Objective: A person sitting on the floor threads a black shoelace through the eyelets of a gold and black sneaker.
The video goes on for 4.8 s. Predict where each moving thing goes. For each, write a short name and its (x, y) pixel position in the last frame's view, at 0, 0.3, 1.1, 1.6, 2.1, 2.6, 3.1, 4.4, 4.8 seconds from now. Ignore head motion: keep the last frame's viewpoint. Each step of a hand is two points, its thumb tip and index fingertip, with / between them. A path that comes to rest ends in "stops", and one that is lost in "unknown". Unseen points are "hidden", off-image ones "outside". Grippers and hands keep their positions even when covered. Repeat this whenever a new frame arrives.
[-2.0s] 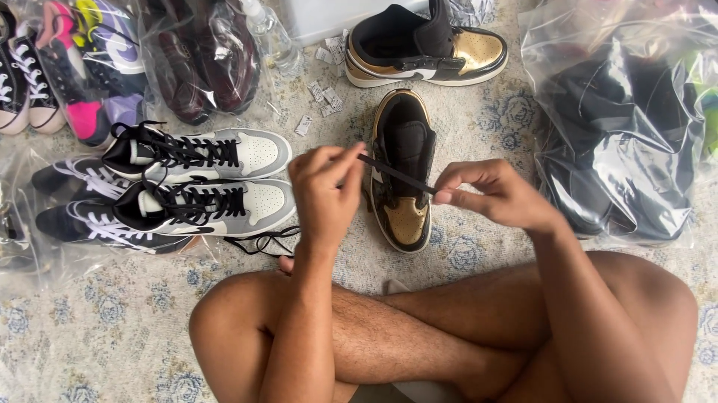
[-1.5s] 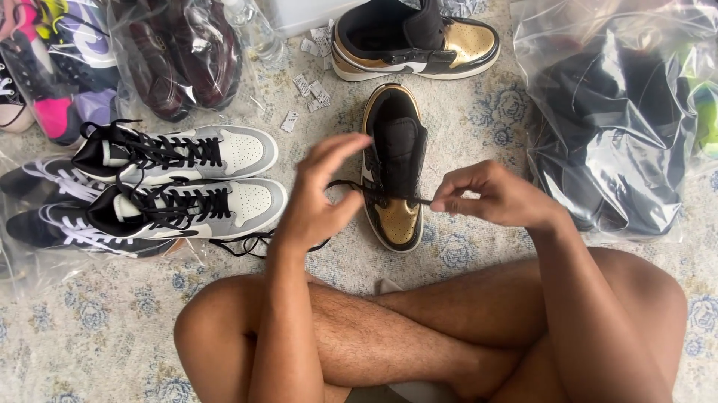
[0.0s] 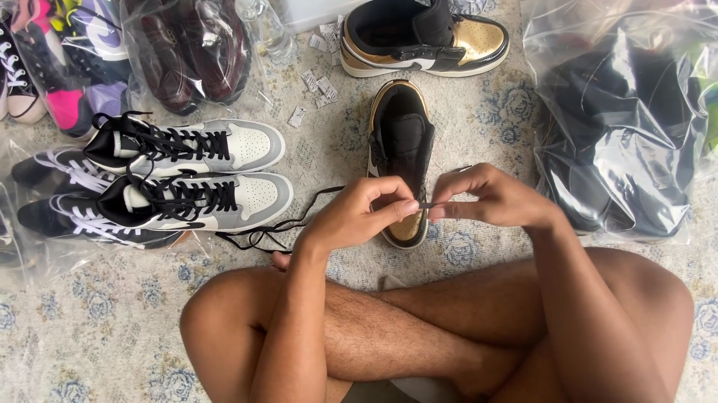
black shoelace: (424, 206) (431, 217) (425, 206) (435, 189) (424, 201) (415, 201) (451, 192) (455, 180) (447, 180)
left hand: (414, 208)/(412, 219) (385, 238)/(382, 243) (392, 211)/(392, 223) (401, 206)/(402, 218) (381, 204)/(379, 218) (409, 204)/(409, 215) (356, 189)/(359, 199) (326, 162)/(334, 168) (287, 136)/(289, 154)
right hand: (441, 212)/(431, 218) (489, 211)/(485, 209) (464, 201)/(459, 210) (440, 202)/(428, 183) (468, 202)/(472, 208) (427, 207)/(427, 213) (492, 203)/(493, 203) (496, 187)/(501, 193) (502, 195)/(499, 199)

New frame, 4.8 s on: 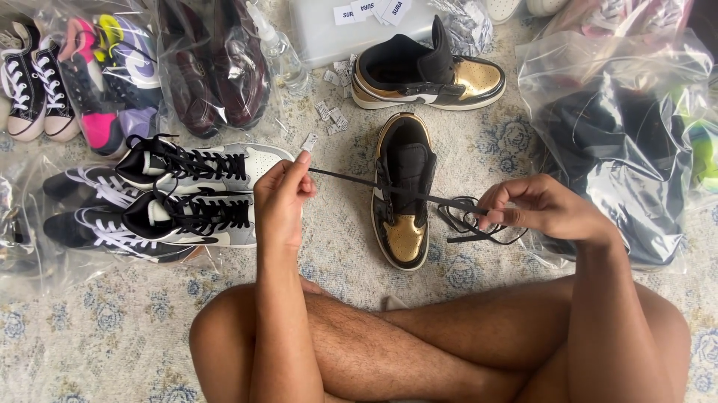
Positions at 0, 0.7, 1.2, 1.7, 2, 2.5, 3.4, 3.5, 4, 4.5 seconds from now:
black shoelace: (449, 206) (421, 227) (408, 218) (437, 238) (402, 230) (425, 238) (379, 217) (363, 223) (430, 259) (369, 225)
left hand: (304, 162)/(304, 178) (405, 222)/(416, 214) (337, 188)/(338, 182) (426, 250)/(421, 255) (363, 226)/(359, 232) (401, 215)/(396, 212) (290, 218)/(281, 227) (295, 217)/(285, 217) (409, 255)/(403, 267) (360, 228)/(360, 212)
right hand: (500, 221)/(498, 225) (431, 243)/(429, 239) (464, 243)/(459, 243) (431, 261)/(427, 265) (452, 241)/(445, 246) (449, 245)/(442, 255) (520, 224)/(514, 227) (518, 231)/(511, 228) (452, 266)/(448, 266) (436, 242)/(437, 243)

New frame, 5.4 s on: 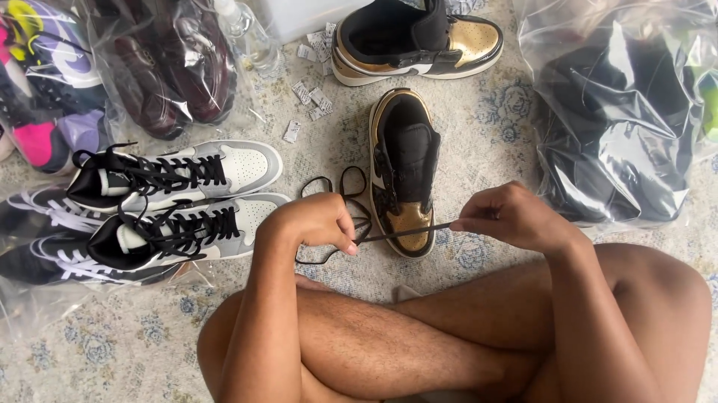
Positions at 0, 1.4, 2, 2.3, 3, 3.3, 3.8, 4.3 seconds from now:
black shoelace: (359, 224) (331, 205) stops
left hand: (347, 253)/(352, 251) (414, 206)/(414, 208) (421, 206)/(419, 205) (423, 204)/(421, 205) (427, 207)/(431, 206) (423, 212)/(429, 210) (424, 211)/(425, 205) (425, 210)/(422, 209)
right hand: (463, 224)/(462, 230) (426, 198)/(434, 186) (445, 194)/(434, 190) (445, 195)/(433, 192) (449, 217)/(441, 212) (457, 215)/(442, 207) (512, 219)/(502, 211) (445, 212)/(443, 210)

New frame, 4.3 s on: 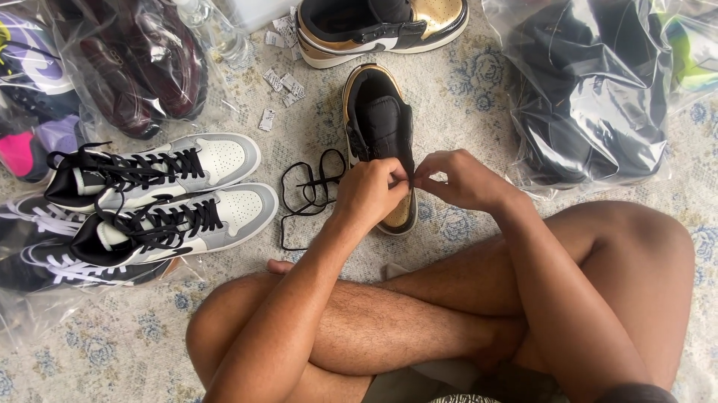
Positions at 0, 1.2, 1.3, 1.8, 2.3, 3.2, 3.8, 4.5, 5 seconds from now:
black shoelace: (313, 193) (313, 192) (312, 192) (312, 192) (313, 192) (336, 214) (384, 186) (313, 193) (313, 192)
left hand: (403, 185)/(400, 185) (399, 188)/(395, 184) (398, 188)/(396, 185) (398, 189)/(400, 183) (398, 190)/(402, 179) (380, 191)/(385, 188) (379, 190)/(371, 193) (396, 188)/(396, 186) (388, 188)/(391, 171)
right hand: (422, 185)/(420, 183) (416, 185)/(418, 187) (417, 182)/(418, 188) (418, 186)/(414, 186) (418, 179)/(418, 195) (441, 177)/(439, 180) (487, 158)/(486, 154) (419, 188)/(415, 181) (442, 171)/(441, 171)

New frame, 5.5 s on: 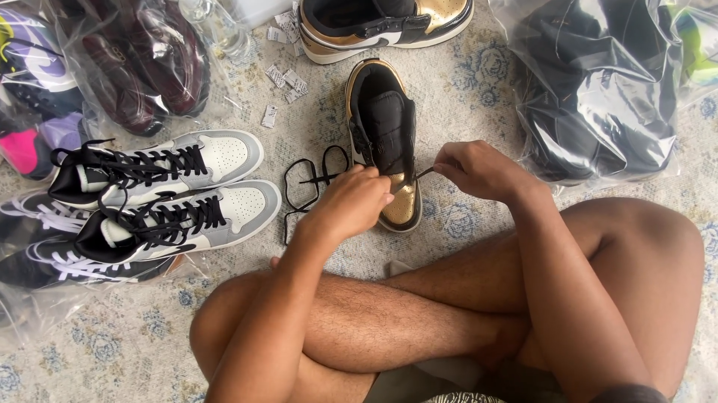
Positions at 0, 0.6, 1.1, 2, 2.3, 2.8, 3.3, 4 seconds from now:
black shoelace: (316, 184) (420, 181) (406, 170) (408, 181) (408, 196) (415, 184) (416, 192) (441, 170)
left hand: (380, 194)/(382, 197) (410, 199)/(411, 215) (364, 173)/(363, 192) (345, 187)/(345, 211) (402, 200)/(402, 217) (367, 190)/(370, 201) (401, 197)/(400, 201) (365, 178)/(363, 184)
right hand: (440, 170)/(443, 174) (417, 182)/(395, 174) (444, 176)/(448, 183) (447, 155)/(406, 162) (416, 184)/(406, 188) (455, 175)/(448, 188) (415, 182)/(402, 164) (486, 160)/(490, 151)

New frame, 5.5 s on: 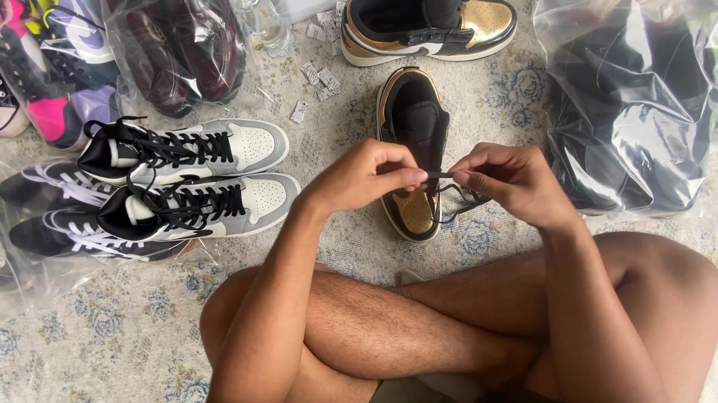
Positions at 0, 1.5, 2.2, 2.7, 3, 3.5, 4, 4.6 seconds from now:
black shoelace: (449, 185) (488, 176) (489, 178) (490, 177) (489, 176) (490, 175) (494, 169) (523, 152)
gold and black sneaker: (412, 150) (412, 150) (412, 150) (412, 150) (412, 150) (412, 150) (416, 146) (469, 128)
left hand: (420, 177)/(416, 189) (395, 184)/(380, 182) (384, 187)/(375, 184) (398, 188)/(378, 186) (395, 201)/(388, 202) (361, 184)/(343, 190) (401, 180)/(382, 197) (431, 180)/(423, 193)
right hand: (459, 181)/(452, 175) (414, 195)/(411, 192) (410, 197)/(407, 195) (416, 200)/(411, 198) (416, 200)/(411, 198) (418, 199)/(413, 197) (421, 196)/(418, 194) (473, 208)/(468, 193)

